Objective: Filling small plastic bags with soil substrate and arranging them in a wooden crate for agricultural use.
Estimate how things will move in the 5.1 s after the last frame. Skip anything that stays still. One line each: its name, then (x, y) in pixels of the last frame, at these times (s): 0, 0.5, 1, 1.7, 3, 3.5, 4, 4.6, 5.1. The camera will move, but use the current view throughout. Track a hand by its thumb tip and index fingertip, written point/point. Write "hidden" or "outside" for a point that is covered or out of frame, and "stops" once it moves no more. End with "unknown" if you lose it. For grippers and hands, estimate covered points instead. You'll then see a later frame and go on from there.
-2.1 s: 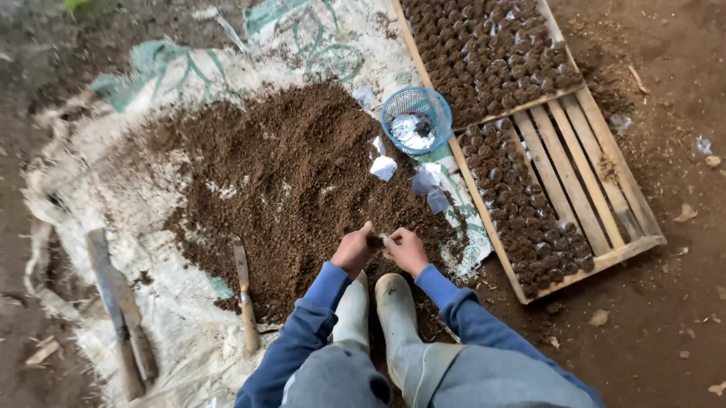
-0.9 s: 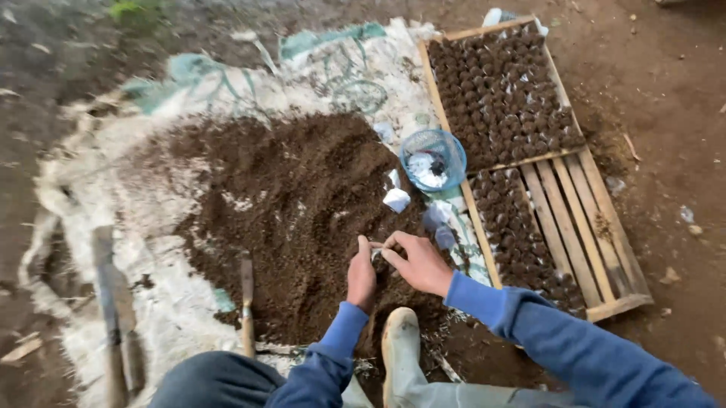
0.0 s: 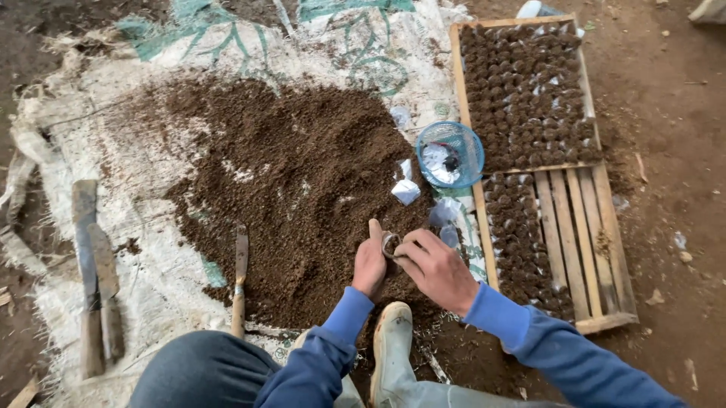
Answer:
small plastic bag filled with soil: (390, 245) (398, 235) (378, 219) (387, 228) (388, 227) (389, 226) (392, 227) (377, 226) (388, 219)
left hand: (371, 216)/(392, 253) (380, 217)/(406, 233) (356, 197)/(387, 213) (371, 205)/(396, 228) (372, 211)/(396, 232) (372, 206)/(397, 224) (378, 204)/(398, 232) (359, 203)/(383, 222) (370, 197)/(395, 216)
right hand: (399, 255)/(400, 253) (408, 250)/(406, 243) (404, 234)/(403, 226) (405, 258)/(406, 254) (409, 224)/(402, 224) (406, 228)/(401, 226) (404, 222)/(398, 220) (411, 235)/(396, 229) (386, 295)/(378, 286)

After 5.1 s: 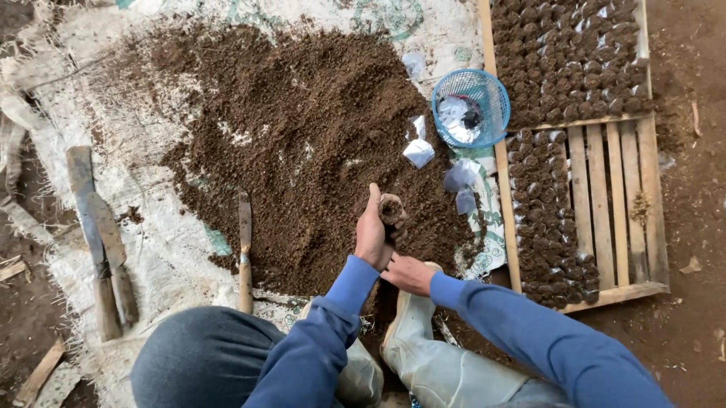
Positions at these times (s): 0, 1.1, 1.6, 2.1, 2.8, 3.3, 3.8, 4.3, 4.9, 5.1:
small plastic bag filled with soil: (390, 210) (387, 214) (388, 214) (385, 214) (385, 215) (381, 210) (394, 213) (384, 210) (366, 201) (373, 205)
left hand: (369, 184)/(398, 206) (367, 197)/(395, 215) (366, 194)/(395, 212) (367, 188)/(392, 206) (366, 194)/(391, 210) (364, 179)/(386, 205) (382, 182)/(404, 204) (366, 186)/(389, 206) (347, 178)/(369, 202) (352, 180)/(377, 201)
right hand: (390, 275)/(381, 266) (395, 216)/(391, 204) (409, 214)/(394, 213) (405, 226)/(386, 223) (404, 224)/(386, 221) (401, 216)/(393, 195) (395, 221)/(391, 197) (398, 217)/(386, 208) (388, 241)/(382, 236) (386, 289)/(366, 276)

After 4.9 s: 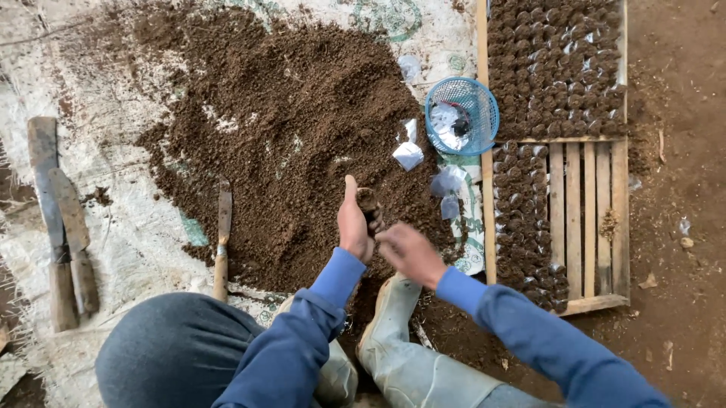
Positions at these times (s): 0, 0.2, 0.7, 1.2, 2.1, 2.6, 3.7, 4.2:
right hand: (383, 244)/(376, 238) (375, 293)/(356, 278) (384, 253)/(391, 246) (385, 267)/(385, 263) (397, 203)/(377, 191) (394, 219)/(382, 220) (387, 208)/(366, 201) (391, 215)/(373, 215)

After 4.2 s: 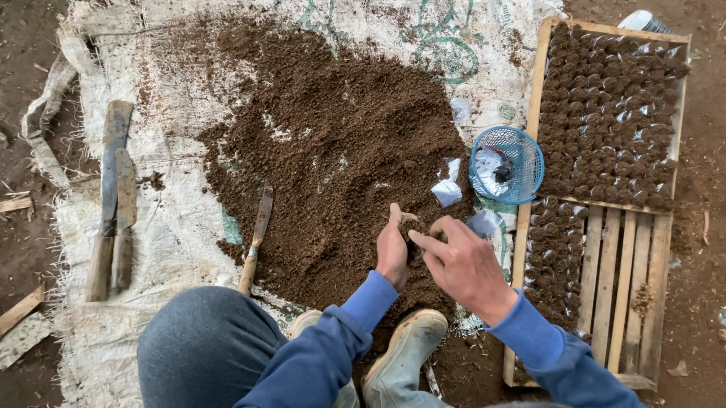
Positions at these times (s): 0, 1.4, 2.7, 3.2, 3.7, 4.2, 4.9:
small plastic bag filled with soil: (412, 229) (426, 231) (434, 242) (549, 322) (605, 315) (608, 317) (599, 328)
left hand: (390, 205)/(415, 222) (408, 208)/(426, 228) (416, 214)/(433, 234) (423, 231)/(419, 237) (383, 243)/(390, 236) (407, 274)/(412, 254) (476, 268)/(466, 262)
right hand: (432, 241)/(414, 238) (422, 242)/(422, 217) (427, 260)/(425, 230) (527, 318)/(534, 313) (587, 314)/(601, 309) (591, 314)/(605, 314) (620, 340)/(621, 326)

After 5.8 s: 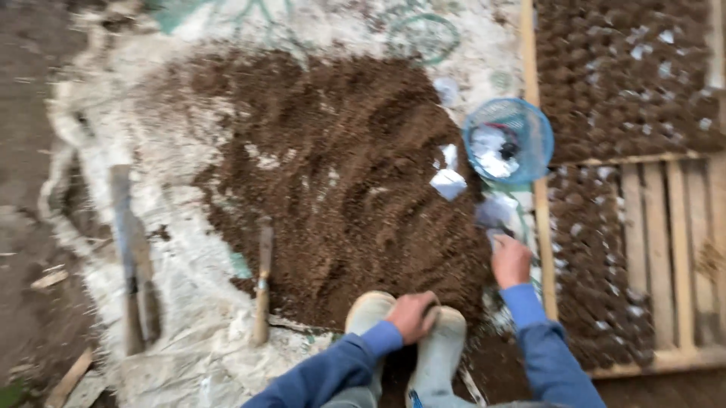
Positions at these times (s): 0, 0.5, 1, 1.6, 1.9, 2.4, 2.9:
small empty clear plastic bag: (498, 227) (511, 234) (465, 257) (448, 265) (447, 263) (442, 267) (447, 261)
left hand: (436, 310)/(434, 307) (441, 295)/(440, 295) (468, 264)/(461, 257) (444, 269)/(437, 267) (432, 262)/(428, 262) (440, 273)/(437, 280) (439, 273)/(442, 272)
right hand: (499, 245)/(496, 238) (509, 235)/(508, 235) (474, 255)/(468, 258) (456, 262)/(453, 268) (457, 268)/(455, 261) (443, 273)/(441, 271) (452, 271)/(452, 271)

